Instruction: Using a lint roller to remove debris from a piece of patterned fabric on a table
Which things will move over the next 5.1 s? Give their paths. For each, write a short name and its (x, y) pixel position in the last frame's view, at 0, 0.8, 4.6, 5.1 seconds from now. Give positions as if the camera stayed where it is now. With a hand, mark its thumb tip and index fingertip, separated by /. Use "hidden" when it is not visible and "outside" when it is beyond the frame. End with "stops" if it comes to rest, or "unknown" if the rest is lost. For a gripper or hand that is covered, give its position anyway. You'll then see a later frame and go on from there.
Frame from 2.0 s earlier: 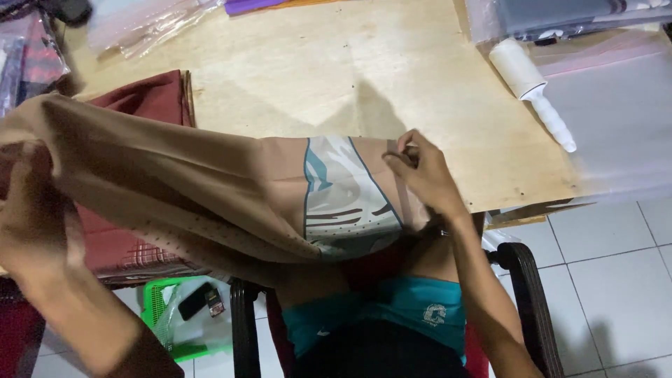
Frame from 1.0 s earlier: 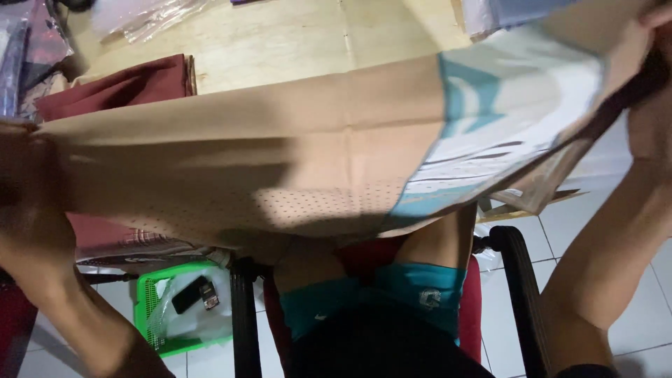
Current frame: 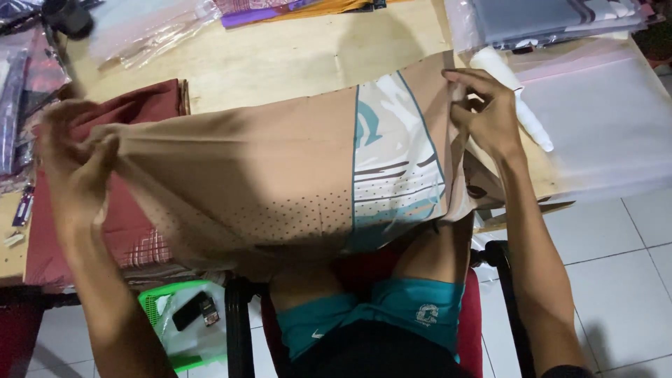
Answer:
tan dotted fabric with teal and white pattern: (299, 184) (316, 167) (310, 93) (314, 108)
left hand: (110, 138)/(89, 107) (141, 121)/(117, 95) outside outside
right hand: (458, 112)/(444, 75) (426, 124)/(425, 125) outside outside

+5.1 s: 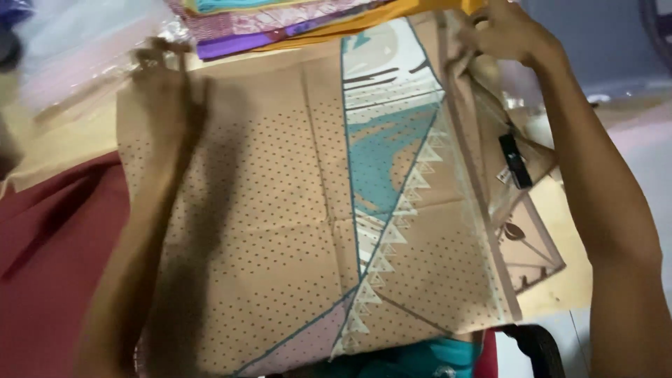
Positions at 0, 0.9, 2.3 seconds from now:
tan dotted fabric with teal and white pattern: (320, 205) (353, 219) (332, 255)
left hand: (192, 83)/(185, 52) (506, 300)/(518, 299) outside
right hand: (463, 33)/(468, 8) (521, 140)/(526, 137) (398, 124)/(414, 129)

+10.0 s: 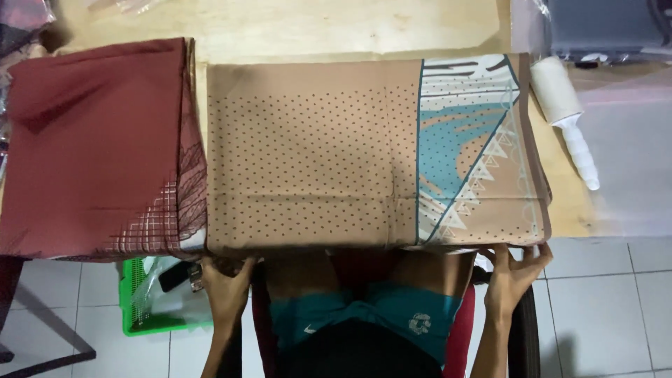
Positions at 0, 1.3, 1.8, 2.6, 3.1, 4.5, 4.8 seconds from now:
tan dotted fabric with teal and white pattern: (373, 155) (374, 148) (376, 145) (375, 134) stops
white lint roller: (565, 117) (565, 117) (565, 117) (562, 87) (423, 100) (572, 197) (453, 201)
left hand: (255, 255)/(223, 243) (243, 246)/(234, 242) (237, 241)/(223, 238) (396, 102)/(397, 55) (395, 103)/(389, 64) (400, 118)/(413, 83) (403, 124)/(413, 85)
right hand: (498, 240)/(532, 235) (477, 219)/(483, 211) (483, 222)/(522, 220) (565, 123)/(575, 113) (429, 138)/(438, 122) (546, 241)/(568, 239) (458, 248)/(470, 240)

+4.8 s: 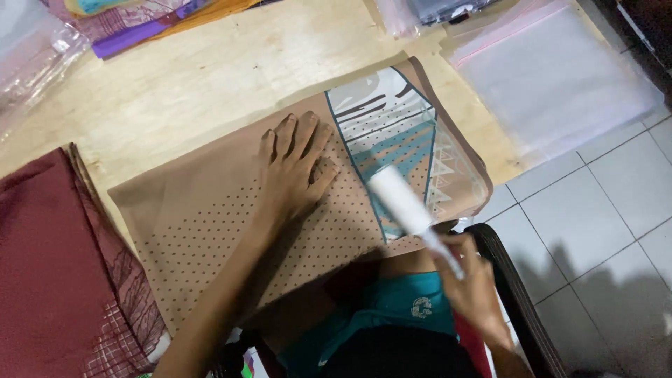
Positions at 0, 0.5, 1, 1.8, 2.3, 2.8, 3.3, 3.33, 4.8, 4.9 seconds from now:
white lint roller: (414, 217) (406, 153) (437, 89) (471, 57) (251, 255) (184, 161) (193, 174) (193, 186) (284, 289) (292, 284)
left hand: (336, 166)/(329, 126) (334, 159)/(318, 116) (323, 156)/(303, 118) (319, 148)/(300, 109) (293, 337)/(261, 300) (281, 348)/(242, 310) (196, 283)/(160, 250) (185, 267)/(146, 234) (244, 269)/(209, 234) (242, 271)/(209, 236)
right hand: (437, 258)/(444, 245) (414, 196)/(427, 182) (441, 123)/(448, 115) (472, 100)/(484, 92) (302, 245)/(283, 231) (220, 148)/(205, 146) (239, 204)/(216, 210) (238, 217)/(216, 224) (308, 328)/(306, 331) (313, 317)/(310, 322)

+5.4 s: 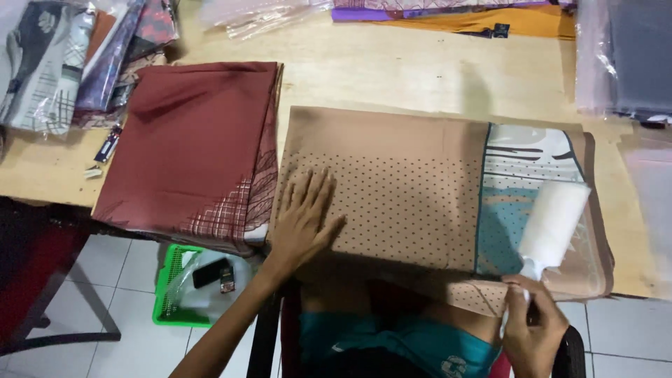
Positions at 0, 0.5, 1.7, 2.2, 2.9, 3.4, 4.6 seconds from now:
white lint roller: (542, 252) (339, 140) (377, 256) (554, 257) (464, 172) (598, 172) (528, 91)
left hand: (344, 213)/(331, 169) (306, 70)/(317, 60) (340, 202)/(338, 166) (341, 223)/(338, 176) (423, 175)/(421, 135) (417, 174)/(418, 132) (319, 100)/(306, 114)
right hand: (516, 284)/(504, 278) (357, 154)/(361, 144) (383, 299)/(380, 295) (532, 297)/(524, 291) (467, 208)/(454, 198) (584, 202)/(567, 196) (516, 137)/(519, 126)

